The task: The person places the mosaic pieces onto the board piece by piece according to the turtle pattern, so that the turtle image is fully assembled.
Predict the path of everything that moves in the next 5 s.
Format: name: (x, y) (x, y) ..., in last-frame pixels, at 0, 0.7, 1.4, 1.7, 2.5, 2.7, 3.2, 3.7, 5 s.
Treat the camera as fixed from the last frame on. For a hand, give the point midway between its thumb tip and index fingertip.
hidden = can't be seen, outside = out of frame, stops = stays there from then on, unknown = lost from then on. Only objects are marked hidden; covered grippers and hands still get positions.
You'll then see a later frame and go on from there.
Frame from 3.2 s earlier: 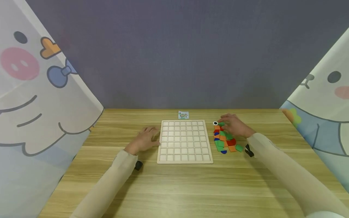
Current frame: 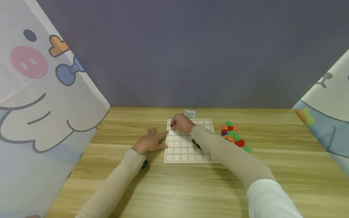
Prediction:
green square tile: (230, 124) (230, 124) (230, 124) (230, 124) (230, 124) (230, 124) (230, 124) (230, 125) (207, 122)
right hand: (169, 129) (169, 129) (175, 125) (185, 123) (221, 127) (228, 130) (234, 131) (233, 128) (208, 125)

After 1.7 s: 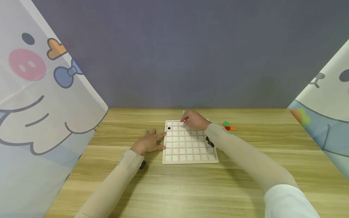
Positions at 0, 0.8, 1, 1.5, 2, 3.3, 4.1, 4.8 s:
green square tile: (226, 124) (226, 124) (226, 124) (226, 124) (227, 125) (204, 123) (171, 134) (168, 134)
right hand: (183, 123) (218, 127) (225, 130) (231, 131) (230, 128) (206, 125) (171, 137) (167, 138)

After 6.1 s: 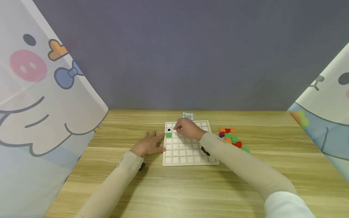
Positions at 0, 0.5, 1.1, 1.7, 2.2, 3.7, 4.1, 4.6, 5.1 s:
red quarter-circle tile: (227, 130) (227, 130) (227, 130) (228, 130) (227, 130) (224, 125) (223, 126) stops
right hand: (174, 133) (205, 125) (228, 131) (228, 134) (227, 132) (226, 128) stops

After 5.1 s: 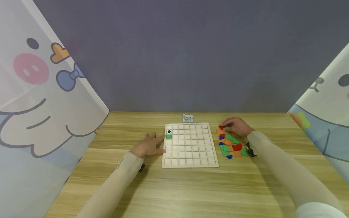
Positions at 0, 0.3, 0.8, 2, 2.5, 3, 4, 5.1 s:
red quarter-circle tile: (221, 127) (213, 127) (212, 127) (196, 125) (184, 126) (176, 131) stops
right hand: (223, 129) (224, 129) (214, 129) (195, 128) (182, 130) (173, 135) (179, 129) (229, 143)

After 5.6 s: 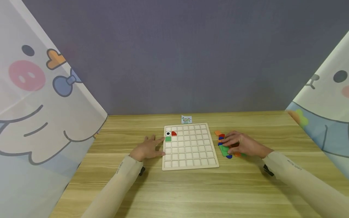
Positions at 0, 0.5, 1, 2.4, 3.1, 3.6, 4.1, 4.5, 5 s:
green square tile: (224, 148) (223, 147) (220, 142) (190, 138) (178, 138) (175, 138) stops
right hand: (227, 151) (227, 151) (221, 146) (191, 142) (178, 143) (173, 143) (173, 143) (174, 142) (187, 141)

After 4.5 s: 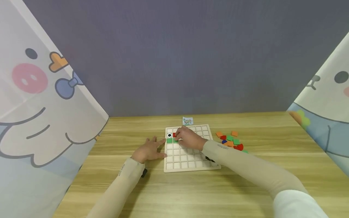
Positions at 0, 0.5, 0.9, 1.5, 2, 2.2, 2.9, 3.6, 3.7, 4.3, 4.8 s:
green mosaic tile: (236, 142) (236, 142) (236, 142) (236, 142) (236, 142) (236, 142) (236, 142) (236, 142) (236, 142) (233, 141) (219, 140)
right hand: (176, 144) (188, 142) (196, 139) (216, 144) (228, 150) (233, 148) (238, 143) (238, 146) (237, 146) (234, 145) (220, 144)

